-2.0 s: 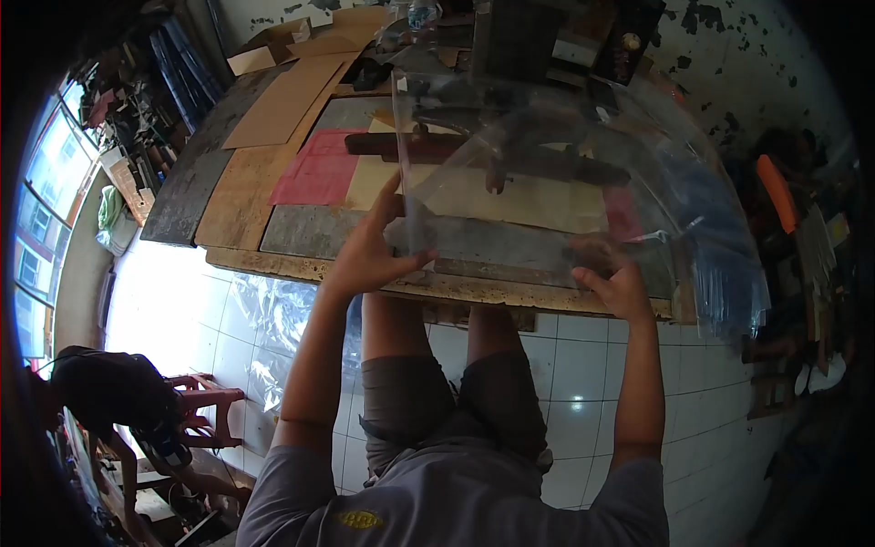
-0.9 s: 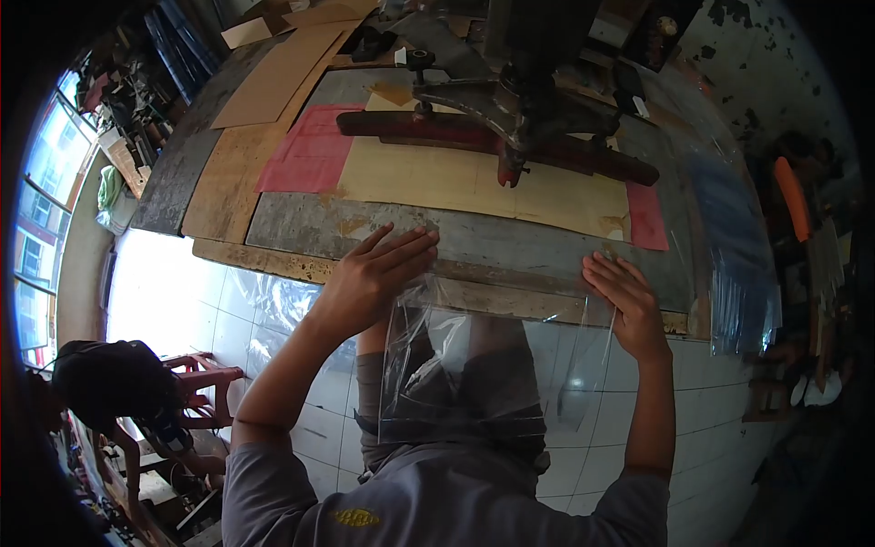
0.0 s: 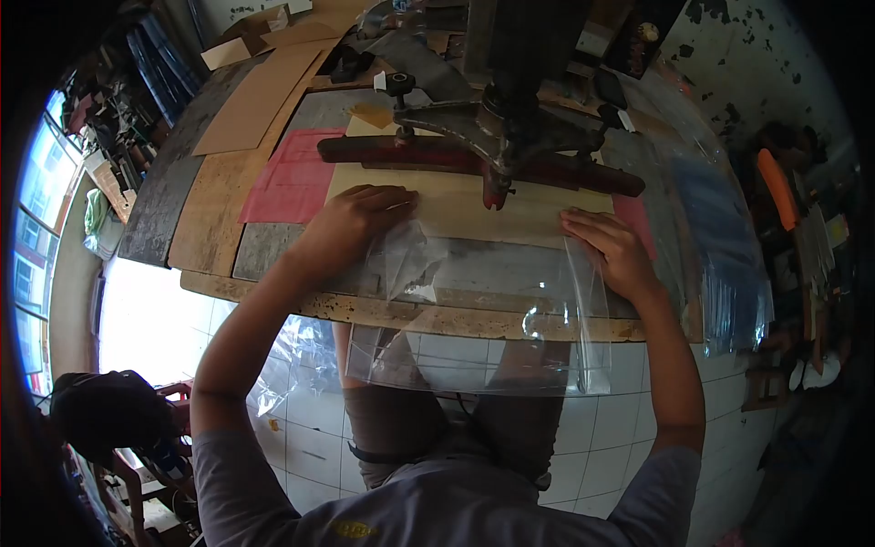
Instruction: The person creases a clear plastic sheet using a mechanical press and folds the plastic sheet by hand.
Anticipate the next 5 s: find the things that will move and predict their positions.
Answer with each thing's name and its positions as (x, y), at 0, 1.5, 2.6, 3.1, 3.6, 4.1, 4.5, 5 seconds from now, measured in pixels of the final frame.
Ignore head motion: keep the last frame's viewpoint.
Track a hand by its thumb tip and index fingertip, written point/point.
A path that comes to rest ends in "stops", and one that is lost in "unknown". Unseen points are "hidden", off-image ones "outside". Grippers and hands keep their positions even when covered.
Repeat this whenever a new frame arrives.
clear plastic sheet: (481, 294) (488, 258) (475, 267) stops
left hand: (384, 232)/(412, 208) (394, 206)/(404, 188) (388, 208)/(397, 188) (392, 205)/(400, 186) (393, 204)/(415, 180) stops
right hand: (575, 241)/(566, 224) (577, 217)/(572, 203) stops

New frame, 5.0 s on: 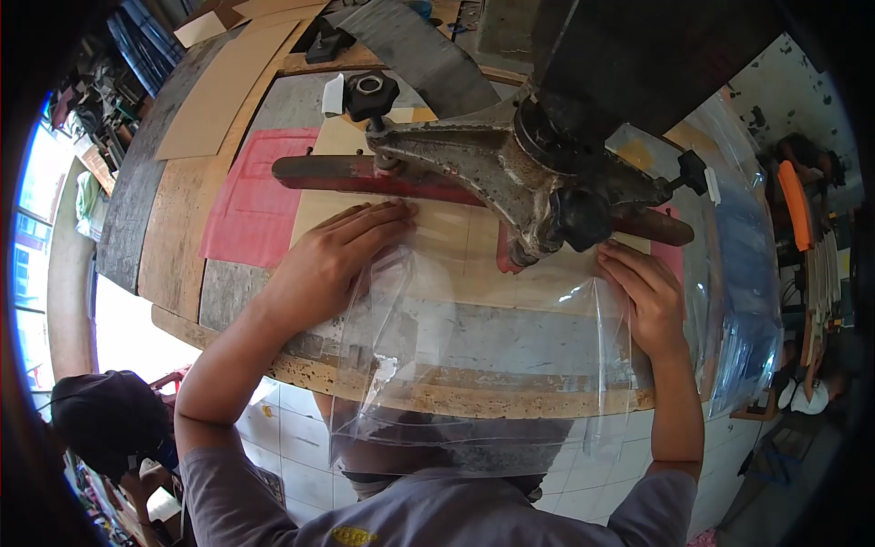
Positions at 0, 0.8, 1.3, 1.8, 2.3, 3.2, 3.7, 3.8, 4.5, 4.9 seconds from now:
left hand: (373, 258)/(404, 225) (392, 265)/(406, 263) (436, 311)/(470, 260) (456, 306)/(482, 237) stops
right hand: (609, 275)/(608, 258) (630, 290)/(607, 272) (586, 311)/(591, 270) (561, 299)/(555, 252) stops

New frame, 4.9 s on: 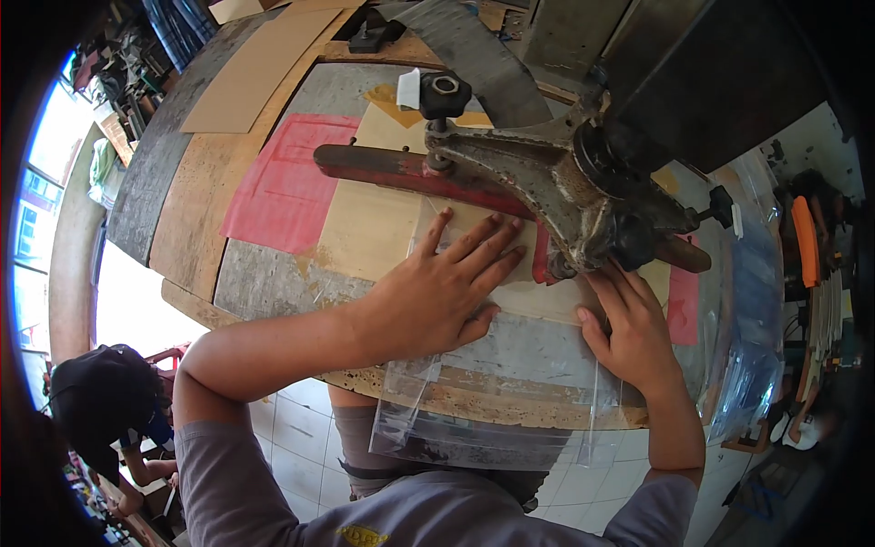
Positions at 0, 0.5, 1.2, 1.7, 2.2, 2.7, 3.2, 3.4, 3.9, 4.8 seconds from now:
clear plastic sheet: (503, 345) (515, 341) (519, 344) (525, 342) (513, 366) (523, 357) (520, 348) (522, 346) (521, 347) (520, 365)
left hand: (493, 311)/(516, 247) (493, 312)/(517, 250) (492, 308)/(519, 247) (490, 321)/(534, 261) (438, 381)/(455, 323) (397, 399)/(409, 378) (405, 395)/(410, 366) (404, 394)/(411, 366) (403, 394)/(410, 366) (414, 429)/(409, 369)
right hand: (586, 312)/(590, 268) (584, 314)/(593, 272) (587, 311)/(595, 272) (585, 319)/(578, 273) (587, 402)/(603, 361) (593, 421)/(602, 394) (591, 434)/(600, 393) stops

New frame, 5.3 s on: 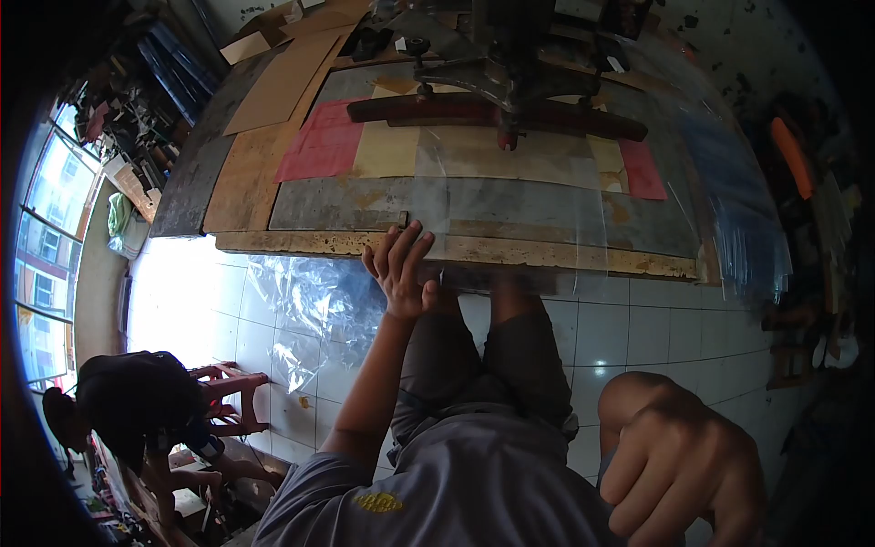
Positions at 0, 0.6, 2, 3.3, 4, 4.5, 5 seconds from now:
right hand: outside (609, 322)/(612, 308) (570, 266)/(575, 241) (570, 266)/(575, 241) (570, 267)/(575, 241) (570, 268)/(576, 242) (541, 294)/(563, 247)

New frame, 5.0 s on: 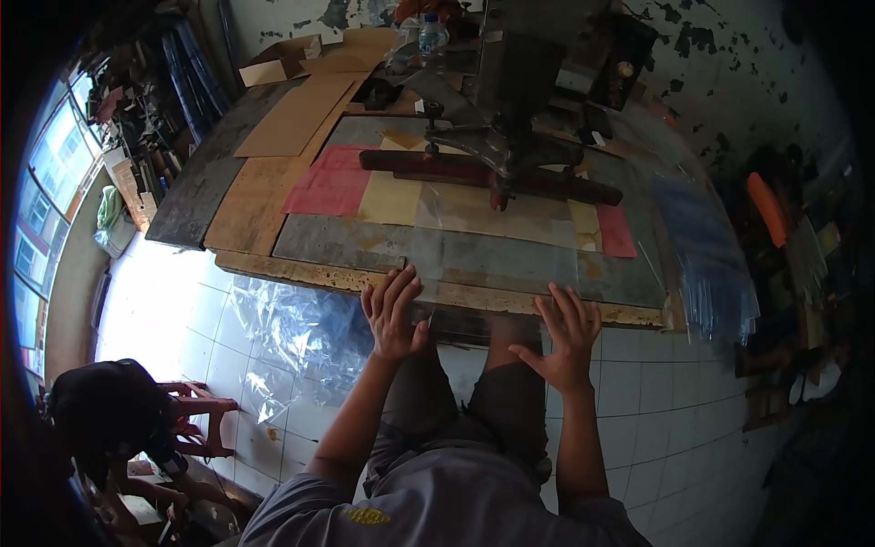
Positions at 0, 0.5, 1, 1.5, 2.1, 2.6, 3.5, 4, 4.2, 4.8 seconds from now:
clear plastic sheet: (492, 253) (490, 256) (493, 297) (510, 298) (523, 292) (527, 293) (561, 322) (573, 334) (578, 330) (575, 342)
left hand: (428, 319)/(414, 279) (419, 340)/(399, 280) (348, 342)/(367, 309) (433, 348)/(433, 314) (436, 351)/(435, 306) (431, 351)/(415, 296) (495, 310)/(503, 296) (520, 345)/(523, 331) (511, 327)/(512, 312) (508, 338)/(519, 327)
right hand: (520, 337)/(541, 297) (536, 326)/(534, 299) (537, 401)/(525, 389) (571, 341)/(560, 334) (593, 356)/(594, 332) (602, 366)/(608, 338) (605, 360)/(610, 352) (609, 354)/(611, 346) (616, 356)/(619, 347) (623, 351)/(625, 344)

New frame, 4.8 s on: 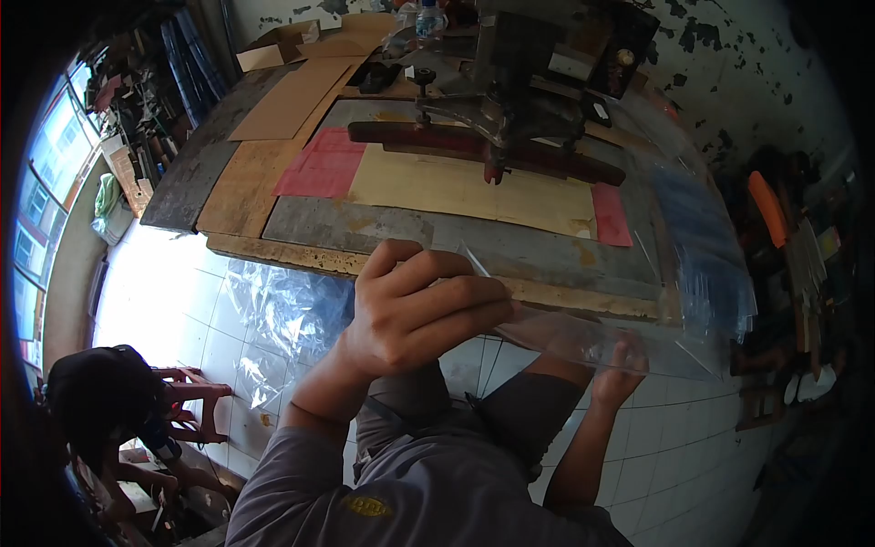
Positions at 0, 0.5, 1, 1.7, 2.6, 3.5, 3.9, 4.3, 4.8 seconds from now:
clear plastic sheet: (567, 328) (503, 307) (492, 311) (494, 312) (505, 327) (501, 287) stops
left hand: (493, 319)/(504, 307) (399, 246)/(394, 204) (384, 233)/(405, 239) (368, 232)/(401, 219) (434, 345)/(409, 347) (428, 258)/(425, 214) (431, 230)/(428, 206) (438, 249)/(433, 195) (429, 242)/(427, 190)
right hand: (618, 341)/(620, 334) (586, 359)/(586, 337) (580, 357)/(581, 320) (585, 355)/(583, 321) (604, 380)/(602, 327) (599, 277)/(597, 268) (588, 255)/(590, 244) (571, 273)/(587, 236) (575, 264)/(593, 228)

